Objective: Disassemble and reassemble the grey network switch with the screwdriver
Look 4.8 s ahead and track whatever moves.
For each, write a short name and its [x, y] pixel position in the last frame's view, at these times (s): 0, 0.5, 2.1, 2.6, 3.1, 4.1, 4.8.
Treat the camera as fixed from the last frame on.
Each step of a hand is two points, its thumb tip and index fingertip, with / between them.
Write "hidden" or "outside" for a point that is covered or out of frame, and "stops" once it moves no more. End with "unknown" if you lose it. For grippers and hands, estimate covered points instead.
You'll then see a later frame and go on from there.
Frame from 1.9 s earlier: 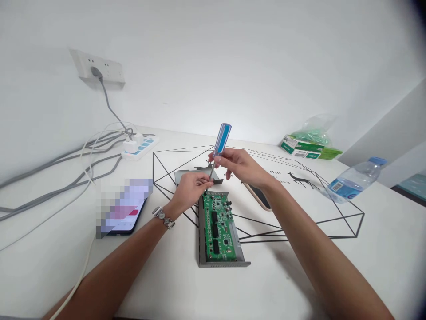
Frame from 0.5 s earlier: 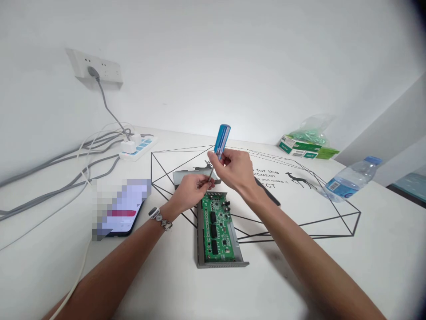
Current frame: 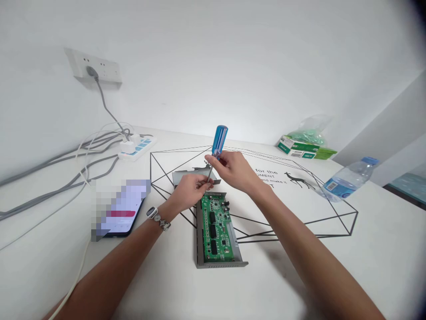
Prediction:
blue-handled screwdriver: [216, 153] [239, 143] [275, 272] stops
grey switch base with green circuit board: [217, 228] [217, 228] [203, 175] [190, 189] [187, 192] [212, 177] [207, 187]
grey metal switch cover: [193, 175] [193, 175] hidden [211, 186] [206, 189] [214, 181] [208, 194]
left hand: [212, 183]/[216, 186] [207, 180]/[203, 180] [190, 159]/[184, 153] [190, 170]/[186, 164] [187, 170]/[186, 165] [181, 202]/[182, 203] [175, 184]/[175, 184]
right hand: [206, 156]/[225, 170] [233, 136]/[228, 144] unknown

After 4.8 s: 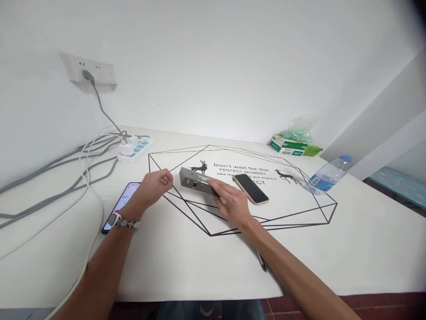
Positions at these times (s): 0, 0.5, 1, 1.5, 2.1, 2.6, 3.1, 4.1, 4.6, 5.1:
blue-handled screwdriver: [258, 256] [258, 256] [242, 217] [244, 177] [243, 176] [246, 165] [236, 167] [228, 166] [224, 166] [223, 166]
grey switch base with green circuit board: [203, 186] [195, 193] [201, 196] stops
left hand: [175, 183]/[174, 184] [186, 178]/[189, 178] [195, 185]/[196, 180] [197, 188]/[198, 184] [198, 187]/[200, 183] [208, 197]/[210, 195] [214, 199]/[215, 202] [218, 196]/[215, 199] [218, 197]/[216, 196] [217, 197]/[218, 197]
right hand: [218, 196]/[206, 181] [205, 204]/[189, 195] [228, 192]/[233, 183] [258, 164]/[263, 169] [260, 163]/[265, 170] [235, 175]/[233, 165] [225, 181]/[222, 174] [215, 187]/[213, 183] [213, 186]/[217, 191] [216, 187]/[215, 191]

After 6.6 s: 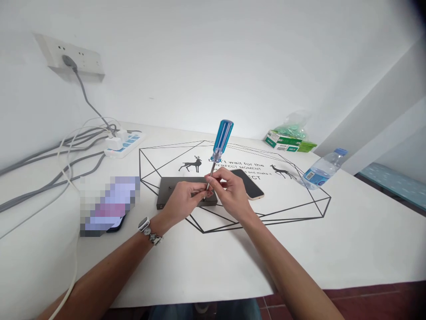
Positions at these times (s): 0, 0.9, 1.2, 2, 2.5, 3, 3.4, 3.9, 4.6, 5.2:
blue-handled screwdriver: [216, 156] [217, 154] [216, 156] [254, 155] [222, 185] [221, 168] [232, 141] [214, 138] [212, 144] [210, 143]
grey switch base with green circuit board: [188, 189] [188, 189] [190, 191] [202, 214] [194, 211] [190, 211] stops
grey metal switch cover: hidden hidden hidden [202, 240] [197, 234] [192, 238] stops
left hand: [210, 190]/[212, 198] [209, 194]/[212, 188] [198, 206]/[197, 182] [206, 199]/[199, 187] [203, 180]/[205, 184] [189, 184]/[203, 189] [205, 176]/[211, 174] [206, 179]/[207, 177] [204, 182]/[204, 183] [205, 182]/[203, 184]
right hand: [208, 178]/[207, 184] [212, 155]/[217, 164] [210, 164]/[211, 156] [248, 150]/[255, 144] [216, 181]/[216, 169] [220, 160]/[219, 161] [232, 137]/[230, 136] [210, 142]/[214, 138] [210, 148]/[210, 146] [199, 142]/[219, 157]

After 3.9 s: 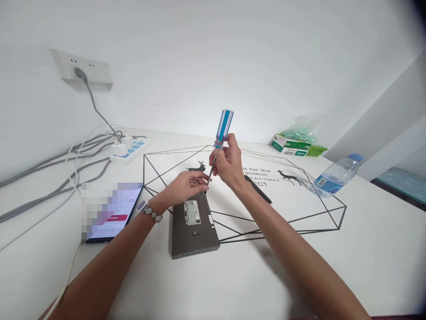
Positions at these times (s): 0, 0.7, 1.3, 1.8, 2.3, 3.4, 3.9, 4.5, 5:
right hand: [215, 148]/[219, 144] [215, 154]/[214, 153] [203, 149]/[224, 164] [205, 150]/[223, 164] [206, 155]/[214, 161] [208, 172]/[212, 172] [209, 172]/[213, 172] [208, 173]/[213, 171] [208, 174]/[209, 171]

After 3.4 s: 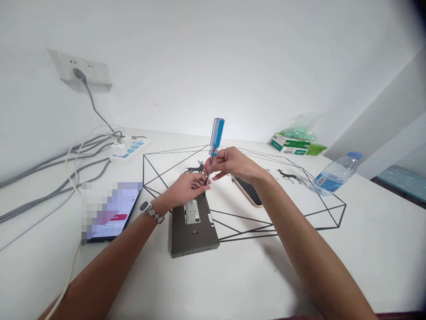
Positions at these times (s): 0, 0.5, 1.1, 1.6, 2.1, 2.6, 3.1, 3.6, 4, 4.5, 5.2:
blue-handled screwdriver: [214, 149] [213, 149] [213, 149] [215, 149] [212, 149] [214, 150] [212, 150] [208, 148] [215, 143] [235, 146] [232, 196]
left hand: [211, 188]/[211, 187] [212, 188]/[210, 187] [211, 188]/[209, 187] [210, 188]/[208, 188] [211, 188]/[208, 189] [211, 188]/[208, 189] [210, 188]/[206, 190] [206, 189]/[204, 188] [202, 192]/[201, 191] [196, 186]/[193, 188] [169, 198]/[168, 198]
right hand: [207, 171]/[211, 171] [208, 171]/[212, 171] [207, 172]/[212, 170] [207, 173]/[208, 170] [206, 173]/[203, 169] [207, 172]/[205, 172] [207, 170]/[205, 172] [202, 166]/[205, 170] [206, 154]/[209, 161] [228, 149]/[228, 154] [224, 196]/[233, 201]

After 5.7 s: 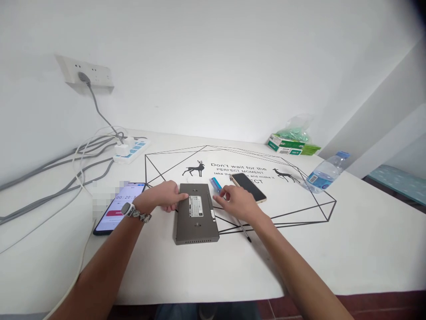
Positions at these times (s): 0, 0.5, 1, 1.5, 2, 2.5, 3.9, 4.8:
blue-handled screwdriver: [228, 204] [241, 225] [241, 225] [241, 225] [241, 225] hidden [211, 151] [212, 153]
grey switch base with green circuit board: [196, 212] [202, 186] [202, 201] [192, 196] [202, 210] [198, 218] [198, 224] [198, 224]
grey metal switch cover: [197, 239] [200, 217] [204, 193] [208, 194] [251, 163] [183, 170] [186, 174] [186, 174]
left hand: [193, 199]/[179, 199] [195, 168]/[185, 175] [190, 161]/[193, 177] [196, 167]/[192, 163] [198, 180]/[195, 179] [186, 192]/[186, 189] [208, 182]/[208, 182] [208, 183]/[207, 184]
right hand: [215, 197]/[223, 200] [211, 194]/[215, 172] [218, 201]/[217, 193] [221, 188]/[218, 196] [238, 165]/[243, 167] [188, 179]/[185, 176] [210, 144]/[214, 137] [200, 150]/[219, 158]

